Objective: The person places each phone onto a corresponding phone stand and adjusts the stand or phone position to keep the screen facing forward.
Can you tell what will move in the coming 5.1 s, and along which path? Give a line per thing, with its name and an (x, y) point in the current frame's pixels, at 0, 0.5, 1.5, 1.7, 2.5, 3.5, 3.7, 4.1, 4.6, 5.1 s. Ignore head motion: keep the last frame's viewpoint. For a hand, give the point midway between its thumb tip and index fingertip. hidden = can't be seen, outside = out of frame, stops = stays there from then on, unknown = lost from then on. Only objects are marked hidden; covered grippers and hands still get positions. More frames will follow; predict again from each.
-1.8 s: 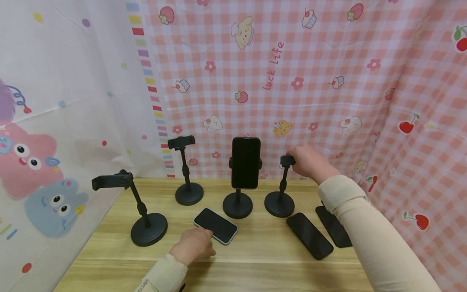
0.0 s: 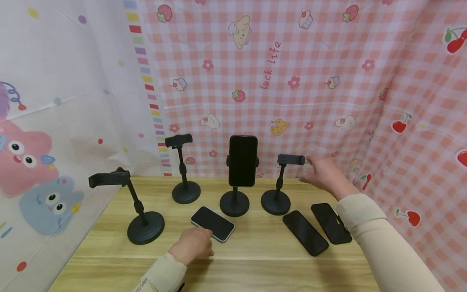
left hand: (210, 243) (211, 243) (212, 243) (212, 244) (213, 245) (216, 247) (217, 247) (220, 244) (223, 244) (225, 242)
right hand: (298, 167) (303, 194) (303, 227) (303, 230) (303, 236) (303, 242) stops

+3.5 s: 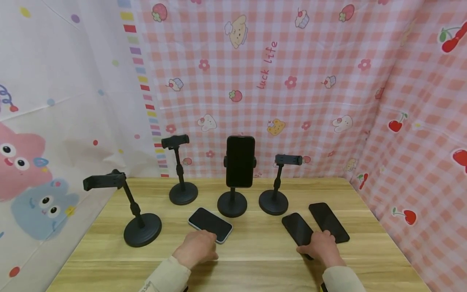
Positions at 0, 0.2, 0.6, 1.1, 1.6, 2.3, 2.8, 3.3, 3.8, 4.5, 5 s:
black smartphone: (301, 234) (301, 234) (301, 234) (301, 234) (301, 234) (301, 235) (301, 235) (302, 231) (305, 221) (310, 204) (315, 195)
left hand: (214, 248) (215, 248) (217, 245) (220, 245) (223, 244) (228, 239) (232, 238) (239, 231) (248, 224) (258, 213) (267, 202)
right hand: (301, 241) (302, 242) (303, 241) (302, 242) (302, 243) (302, 244) (302, 244) (303, 241) (304, 231) (308, 214) (311, 207)

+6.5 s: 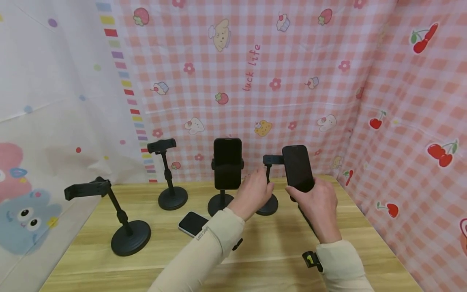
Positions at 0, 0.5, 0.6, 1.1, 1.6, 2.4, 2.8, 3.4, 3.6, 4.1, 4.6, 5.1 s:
black smartphone: (298, 170) (287, 165) (286, 164) (281, 163) (281, 162) (282, 163) (283, 163) (284, 162) (284, 162) (283, 161) (282, 162) (280, 163)
left hand: (267, 171) (266, 162) (266, 163) (268, 163) (269, 163) (269, 166) (270, 166) (269, 167) (270, 166) (268, 166) (270, 162) (269, 166)
right hand: (292, 184) (282, 179) (280, 178) (276, 176) (275, 173) (276, 173) (278, 172) (278, 173) (279, 174) (278, 173) (279, 172) (285, 159)

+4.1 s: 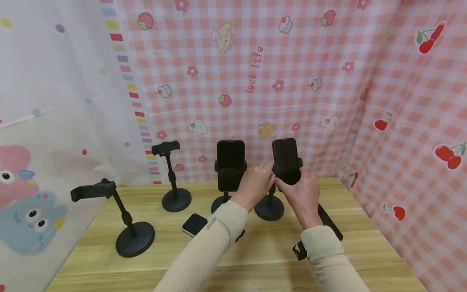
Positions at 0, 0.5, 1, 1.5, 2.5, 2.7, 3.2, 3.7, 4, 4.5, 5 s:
right hand: (281, 174) (282, 174) (288, 160) (289, 161) (284, 163) stops

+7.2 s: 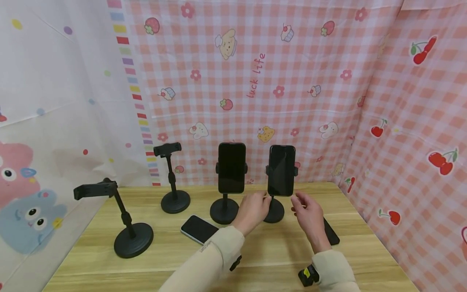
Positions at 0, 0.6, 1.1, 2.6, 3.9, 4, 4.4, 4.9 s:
left hand: (267, 193) (265, 214) (253, 232) (209, 253) (184, 239) (183, 238) (180, 233) (178, 227)
right hand: (290, 192) (289, 204) (285, 217) (280, 253) (273, 262) (273, 262) (270, 264) (269, 266)

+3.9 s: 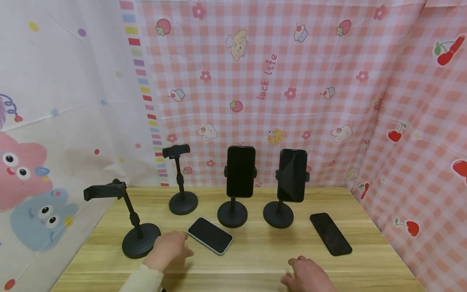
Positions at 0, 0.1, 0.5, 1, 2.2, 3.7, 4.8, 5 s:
left hand: (191, 242) (190, 241) (187, 236) (185, 229) (183, 204) (182, 175) (183, 170) (183, 170)

